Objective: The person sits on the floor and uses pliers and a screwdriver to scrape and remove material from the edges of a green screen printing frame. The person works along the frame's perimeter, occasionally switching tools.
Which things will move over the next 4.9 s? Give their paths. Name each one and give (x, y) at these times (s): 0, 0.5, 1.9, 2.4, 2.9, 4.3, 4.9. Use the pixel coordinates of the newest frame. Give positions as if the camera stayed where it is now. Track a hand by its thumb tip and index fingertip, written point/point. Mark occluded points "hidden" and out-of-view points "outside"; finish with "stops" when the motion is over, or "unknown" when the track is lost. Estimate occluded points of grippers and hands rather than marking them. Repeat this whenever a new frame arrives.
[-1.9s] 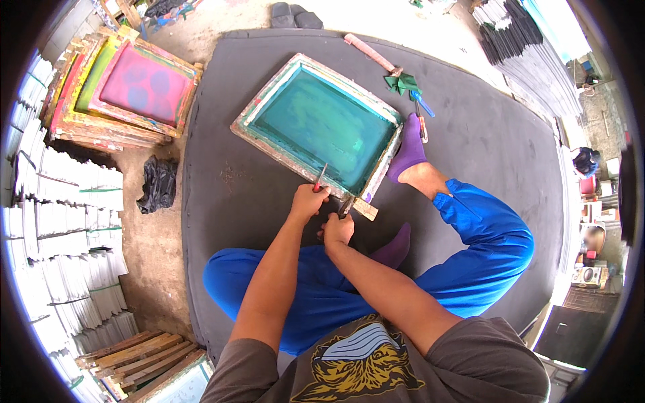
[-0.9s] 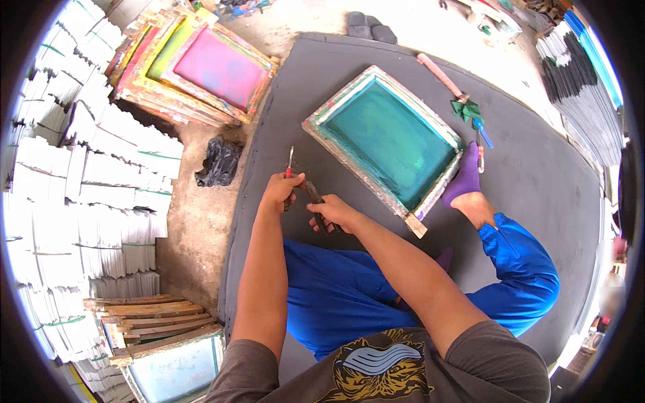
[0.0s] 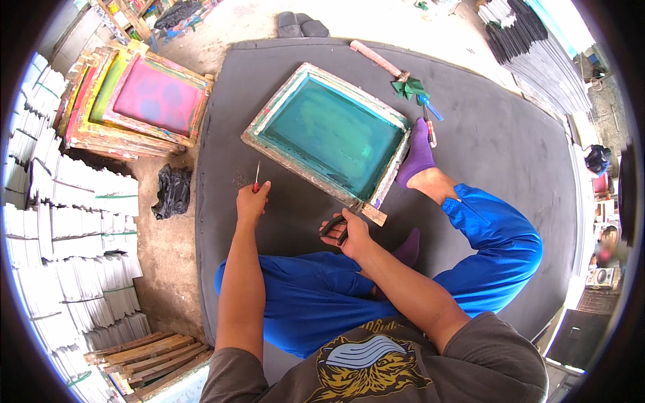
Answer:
green screen printing frame: (331, 138) (331, 138) (329, 134) (343, 133) (364, 156) stops
red and black screwdriver: (255, 185) (259, 184) (245, 181) (250, 188) (277, 189) (276, 178) (325, 187)
left hand: (269, 182)/(265, 195) (272, 181)/(267, 196) (258, 176)/(256, 189) (262, 184)/(262, 195) (287, 188)/(284, 193) (284, 173)/(287, 184) (295, 180)/(288, 184)
right hand: (345, 208)/(335, 216) (332, 219)/(334, 218) (326, 197)/(334, 184) (361, 195)/(370, 184) (384, 222)/(391, 210) (301, 191)/(303, 186) (324, 197)/(328, 186)

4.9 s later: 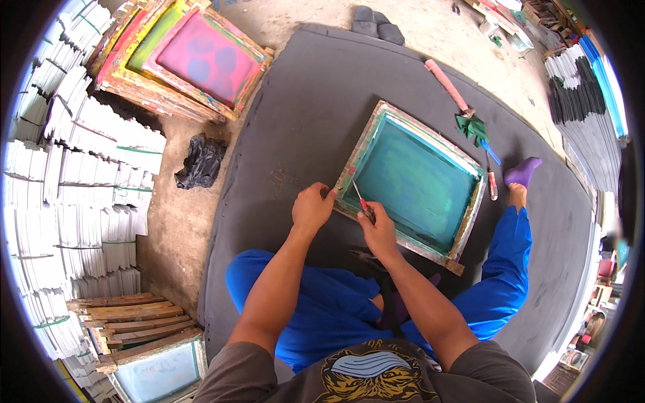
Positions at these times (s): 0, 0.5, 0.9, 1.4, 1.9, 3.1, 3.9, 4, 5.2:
green screen printing frame: (413, 182) (412, 185) (414, 184) (409, 184) (402, 184) stops
red and black screwdriver: (364, 205) (363, 212) (354, 213) (362, 214) (360, 218) (350, 209) (354, 208) (354, 210) (349, 215)
right hand: (360, 215)/(366, 204) (362, 219)/(366, 209) (353, 221)/(357, 211) (363, 216)/(364, 206) (362, 224)/(358, 209) (354, 225)/(354, 209) (358, 216)/(356, 206) (357, 215)/(356, 205) (352, 216)/(348, 204)

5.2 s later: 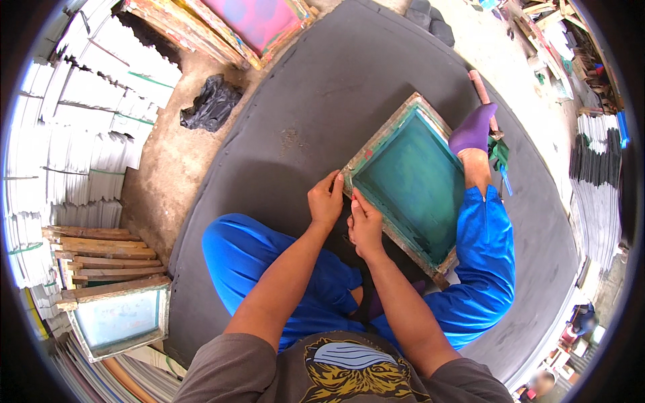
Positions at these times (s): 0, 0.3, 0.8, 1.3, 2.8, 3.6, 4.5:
red and black screwdriver: (354, 197) (354, 201) (361, 193) (362, 183) (362, 182) (362, 191) (364, 176)
right hand: (357, 200)/(356, 186) (360, 201)/(357, 187) (366, 192)/(359, 183) (365, 197)/(365, 183) (361, 196)/(362, 182) (367, 191)/(361, 182) (367, 192)/(368, 178)

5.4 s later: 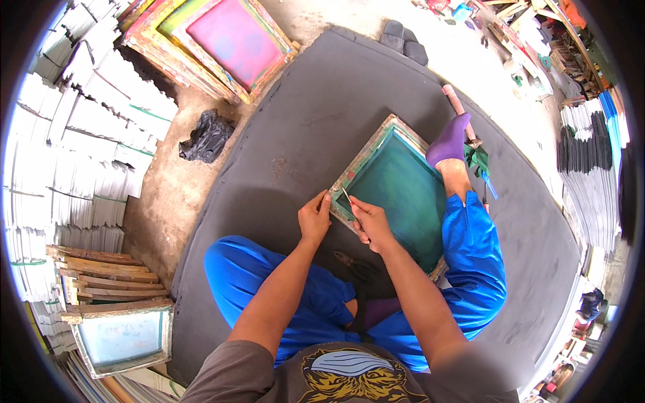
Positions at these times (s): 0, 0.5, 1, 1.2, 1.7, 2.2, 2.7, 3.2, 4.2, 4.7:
red and black screwdriver: (351, 203) (357, 199) (354, 192) (356, 193) (355, 198) (359, 200) (360, 189) (359, 187) (365, 195) (365, 187)
right hand: (358, 205)/(354, 194) (360, 207)/(358, 195) (355, 205)/(357, 195) (353, 203)/(355, 191) (359, 204)/(356, 196) (365, 200)/(360, 191) (364, 200)/(363, 189) (362, 201)/(362, 191) (370, 194)/(360, 188) (368, 195)/(367, 184)

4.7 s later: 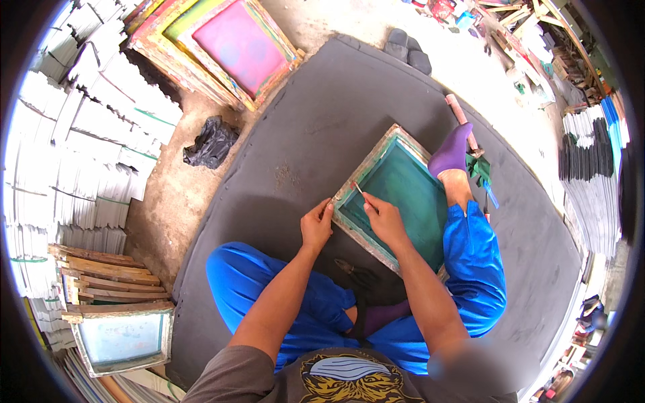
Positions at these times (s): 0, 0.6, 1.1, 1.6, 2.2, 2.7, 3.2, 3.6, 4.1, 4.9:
right hand: (367, 205)/(366, 193) (363, 207)/(364, 194) (363, 201)/(359, 192) (371, 203)/(369, 191) (369, 201)/(366, 190) (365, 201)/(363, 190) (363, 202)/(365, 187) (373, 193)/(363, 189) (372, 197)/(370, 186) (368, 195)/(366, 185)

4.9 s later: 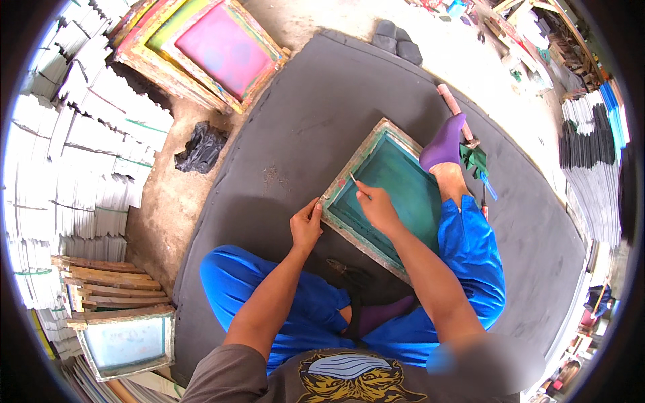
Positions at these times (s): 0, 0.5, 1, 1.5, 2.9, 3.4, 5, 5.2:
right hand: (359, 193)/(357, 182) (361, 191)/(359, 177) (364, 187)/(359, 179) (363, 189)/(358, 183) (362, 193)/(361, 179) (367, 179)/(359, 176) (367, 185)/(363, 176) (364, 182)/(363, 169)

